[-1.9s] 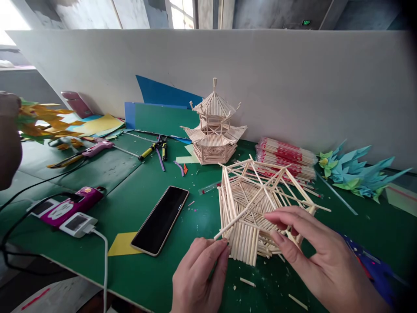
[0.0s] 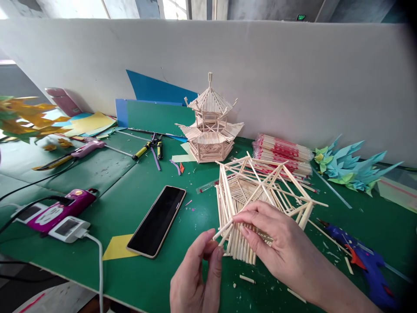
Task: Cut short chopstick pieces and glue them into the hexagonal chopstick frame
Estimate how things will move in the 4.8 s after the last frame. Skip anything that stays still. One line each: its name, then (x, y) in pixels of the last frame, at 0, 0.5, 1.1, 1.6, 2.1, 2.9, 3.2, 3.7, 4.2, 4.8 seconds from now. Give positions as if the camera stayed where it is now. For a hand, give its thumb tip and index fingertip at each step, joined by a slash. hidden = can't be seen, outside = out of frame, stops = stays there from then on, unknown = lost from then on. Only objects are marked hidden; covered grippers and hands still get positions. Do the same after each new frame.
left hand: (217, 253)/(212, 233) (218, 253)/(214, 232) (224, 249)/(212, 226) (213, 253)/(217, 251) (225, 256)/(229, 252) (231, 240)/(230, 252) (230, 242)/(226, 254) (228, 243)/(221, 257) stops
right hand: (246, 228)/(230, 225) (244, 230)/(230, 227) (246, 231)/(225, 227) (248, 233)/(224, 229) (250, 235)/(230, 235) (248, 232)/(229, 230) (248, 232)/(232, 233) (248, 226)/(229, 217) (247, 226)/(229, 224) (251, 219)/(259, 235)

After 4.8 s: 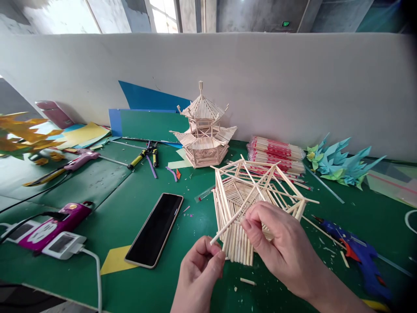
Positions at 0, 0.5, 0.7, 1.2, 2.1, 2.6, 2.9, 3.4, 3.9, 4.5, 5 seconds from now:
left hand: (224, 246)/(219, 261) (222, 245)/(222, 259) (222, 242)/(223, 255) (227, 244)/(220, 258) (223, 239)/(225, 252) (229, 238)/(224, 252) stops
right hand: (245, 222)/(254, 236) (241, 224)/(239, 216) (237, 225)/(235, 216) (235, 225)/(233, 217) (237, 225)/(233, 219) (234, 224)/(231, 218) (241, 221)/(235, 217) (231, 223)/(225, 230) (231, 225)/(227, 232) (232, 225)/(226, 229) (231, 226)/(235, 237)

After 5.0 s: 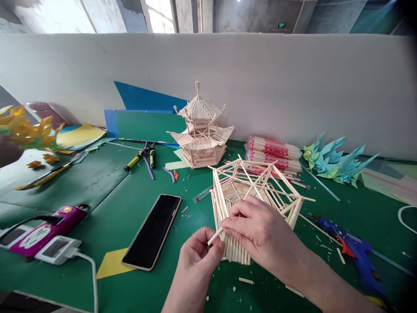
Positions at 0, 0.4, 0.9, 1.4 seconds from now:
right hand: (228, 226)/(232, 237) (229, 228)/(231, 236) (230, 230)/(230, 236) (250, 219)/(236, 204)

